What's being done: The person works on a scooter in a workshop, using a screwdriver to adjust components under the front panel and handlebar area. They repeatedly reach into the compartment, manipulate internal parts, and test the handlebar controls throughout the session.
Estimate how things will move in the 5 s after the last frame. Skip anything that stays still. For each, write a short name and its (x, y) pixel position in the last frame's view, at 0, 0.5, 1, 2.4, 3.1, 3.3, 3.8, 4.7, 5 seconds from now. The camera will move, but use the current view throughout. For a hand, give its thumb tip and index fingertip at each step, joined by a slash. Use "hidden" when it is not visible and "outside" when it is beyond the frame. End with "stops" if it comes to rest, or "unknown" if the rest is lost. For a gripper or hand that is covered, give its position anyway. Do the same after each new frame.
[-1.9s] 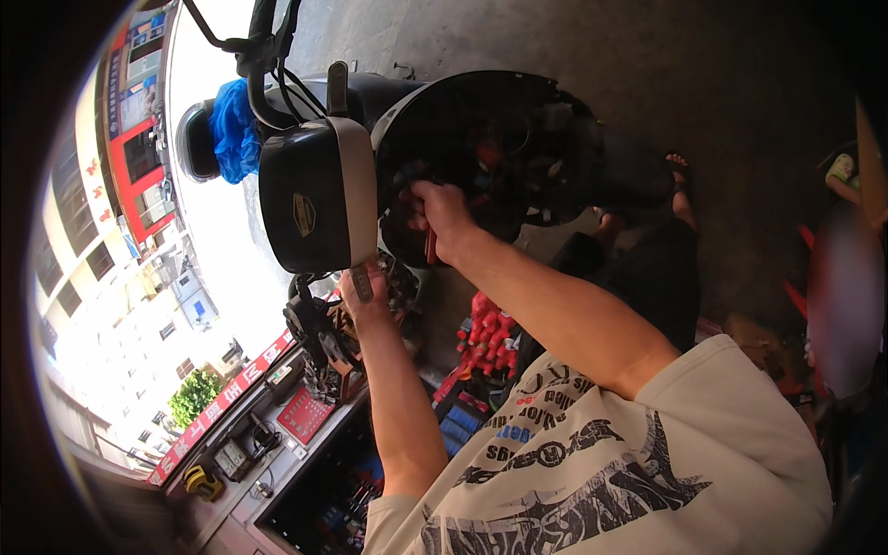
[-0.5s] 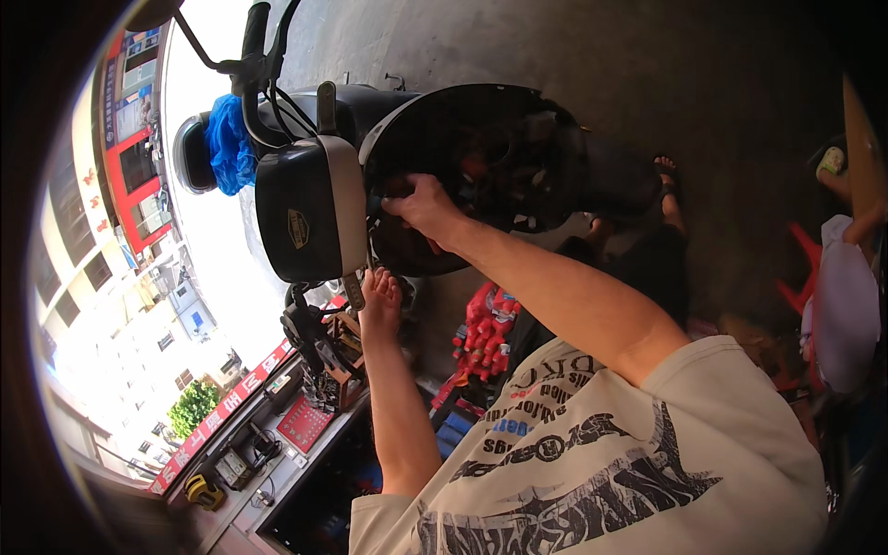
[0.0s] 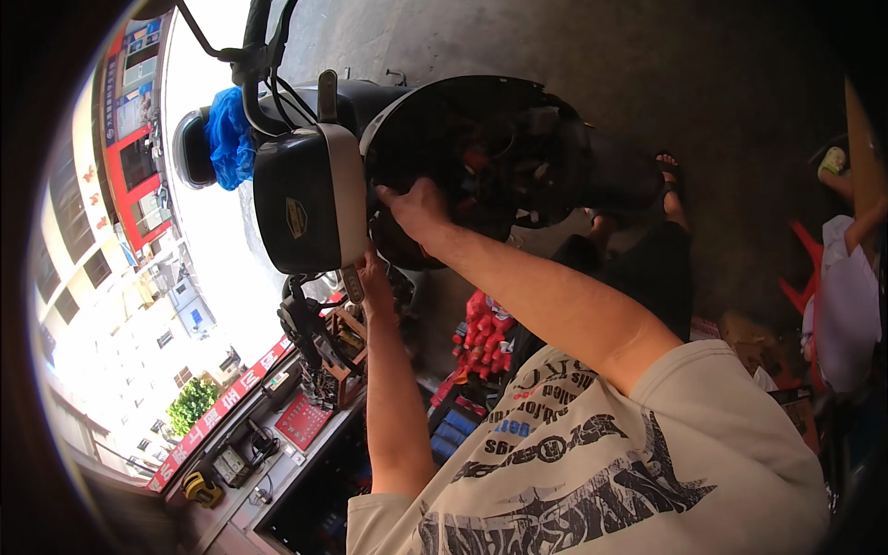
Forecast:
red-handled pliers: (423, 247) (410, 240) (423, 234) (494, 183) (555, 197) (553, 203) (512, 163) (460, 170) (460, 164)
scooter handlebar with headlight: (305, 198) (305, 198) (305, 198) (324, 190) (314, 208) stops
black cable with connectors: hidden hidden (406, 293) hidden (372, 252) stops
left hand: (365, 242)/(371, 234) (372, 249)/(375, 248) (388, 314)/(387, 314) (382, 209)/(375, 201) (362, 208)/(361, 207) (367, 198)/(368, 196) (370, 203)/(370, 199) (376, 200)/(368, 196) (373, 208)/(364, 206)
right hand: (383, 187)/(399, 190) (378, 184)/(383, 192) (381, 190)/(392, 199) (448, 158)/(448, 166) (521, 178)/(523, 178) (524, 180)/(524, 182) (477, 139)/(480, 142) (404, 141)/(413, 165) (400, 145)/(411, 163)

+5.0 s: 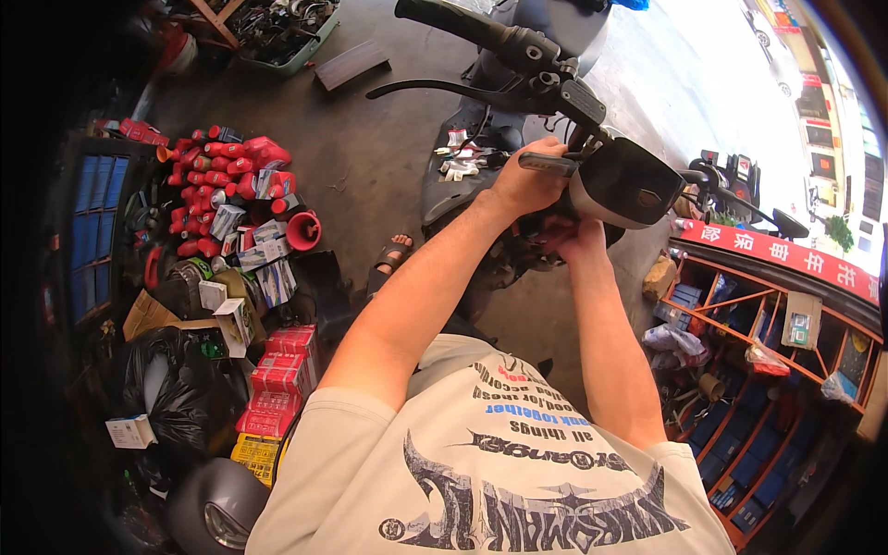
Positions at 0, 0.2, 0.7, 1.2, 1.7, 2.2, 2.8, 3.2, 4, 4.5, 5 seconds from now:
left hand: (559, 171)/(567, 167) (560, 168)/(566, 161) (564, 165)/(573, 150) (561, 161)/(572, 148) (565, 166)/(567, 146) (562, 161)/(566, 147) (562, 160)/(567, 144) (561, 159)/(564, 148) (560, 161)/(563, 150) stops
right hand: (580, 194)/(562, 195) (585, 195)/(565, 194) (590, 190)/(571, 191) (588, 193)/(576, 190) (592, 197)/(580, 194) (590, 195)/(581, 187) (584, 196)/(576, 187) (589, 206)/(582, 190) (596, 205)/(582, 185) (602, 201)/(581, 180) (598, 200)/(579, 191)

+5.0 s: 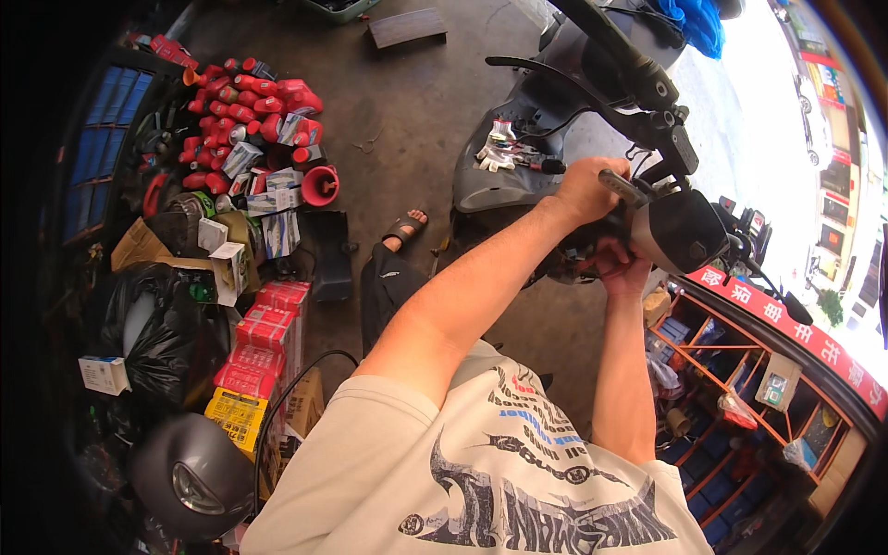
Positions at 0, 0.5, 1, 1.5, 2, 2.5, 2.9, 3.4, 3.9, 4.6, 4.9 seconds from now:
red-handled pliers: (598, 261) (599, 257) (599, 257) (601, 275) (565, 290) (564, 232) (568, 207) (568, 208) (575, 216) (591, 288) (598, 298)
left hand: (617, 187)/(622, 183) (628, 195)/(623, 190) (628, 194)/(622, 188) (625, 212)/(625, 182) (626, 208)/(618, 184) (606, 202)/(609, 185) (587, 182)/(597, 162) (597, 190)/(610, 167) (607, 205)/(618, 186) (617, 176)/(621, 188) (622, 198)/(622, 194)
right hand: (640, 234)/(625, 220) (632, 222)/(623, 215) (635, 224)/(622, 218) (627, 253)/(617, 231) (588, 272)/(583, 256) (596, 221)/(594, 205) (598, 206)/(600, 200) (597, 205)/(599, 198) (606, 212)/(608, 205) (620, 261)/(611, 240) (619, 270)/(609, 251)

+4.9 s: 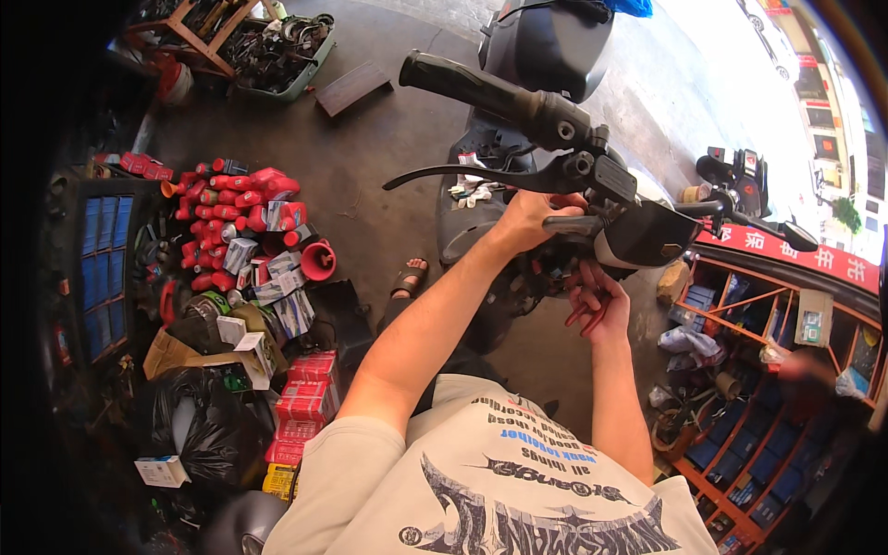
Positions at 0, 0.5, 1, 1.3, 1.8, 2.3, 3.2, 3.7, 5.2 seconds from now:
red-handled pliers: (591, 311) (634, 332) (677, 283) (676, 279) hidden hidden hidden hidden (574, 363)
scooter handlebar with headlight: (644, 230) (659, 235) (665, 242) (669, 251) (685, 238) (729, 239) (677, 230) (663, 231) (650, 227)
left hand: (581, 213)/(581, 207) (577, 222)/(576, 212) (580, 241)/(590, 221) (576, 228)/(590, 222) (541, 218)/(556, 203) (515, 233)/(527, 218) (586, 214)/(588, 202) (580, 232)/(592, 214) (574, 201)/(572, 190)
right hand: (605, 278)/(591, 262) (659, 296)/(655, 281) (701, 238)/(709, 222) (693, 233)/(706, 216) (703, 235)/(713, 217) (713, 240)/(702, 240) (700, 233)/(709, 216) (697, 234)/(709, 217) (595, 326)/(583, 318)

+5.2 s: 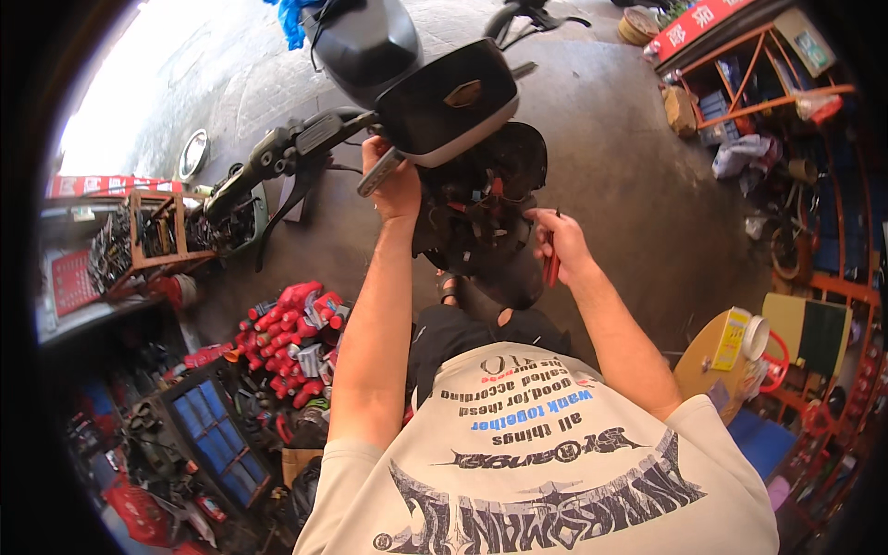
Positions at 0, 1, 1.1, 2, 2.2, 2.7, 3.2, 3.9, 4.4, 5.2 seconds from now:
red-handled pliers: (552, 261) (469, 222) (457, 210) hidden hidden hidden hidden hidden (455, 228) (399, 192)
left hand: (407, 144)/(393, 140) (371, 146)/(363, 146) (369, 145)/(362, 144) (374, 151)/(371, 144) (376, 145)/(370, 140) (370, 146)/(370, 141) (368, 146)/(370, 144) (382, 152)/(378, 150) (364, 162)/(357, 154) (386, 151)/(388, 156)
right hand: (540, 213)/(527, 215) (467, 183)/(462, 179) (458, 167)/(453, 161) (429, 147)/(433, 153) (435, 149)/(438, 143) (438, 156)/(445, 139) (429, 154)/(435, 140) (439, 158)/(444, 141) (459, 186)/(452, 181) (425, 144)/(419, 150)

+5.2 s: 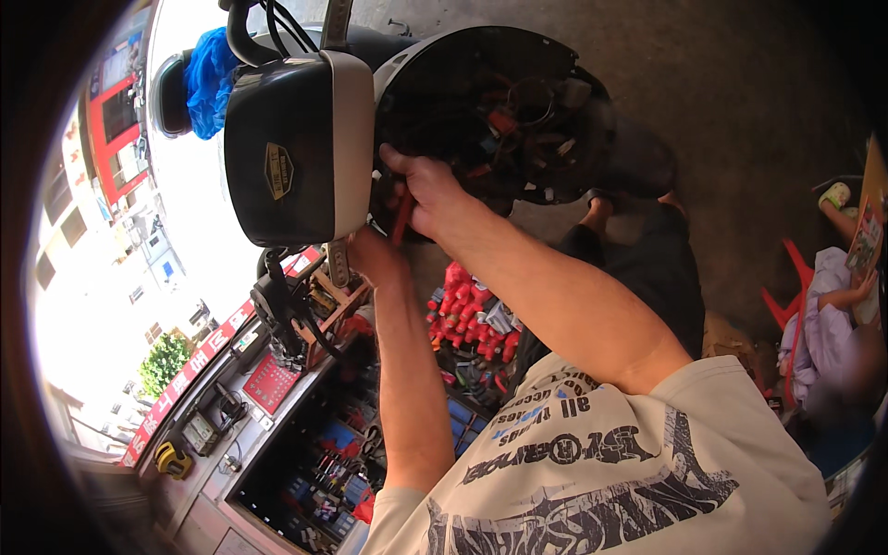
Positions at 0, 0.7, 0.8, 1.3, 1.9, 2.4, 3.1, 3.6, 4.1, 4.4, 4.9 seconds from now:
red-handled pliers: (402, 214) (504, 170) (528, 171) (485, 144) (464, 125) (459, 117) (501, 119) (461, 131) (457, 134) (454, 144) (459, 145)
right hand: (381, 150)/(386, 156) (475, 156)/(479, 146) (503, 163)/(506, 145) (491, 156)/(496, 154) (489, 141)/(485, 133) (477, 137)/(476, 123) (520, 124)/(531, 117) (482, 150)/(478, 127) (471, 152)/(466, 138) (461, 158)/(467, 145) (463, 154)/(465, 147)

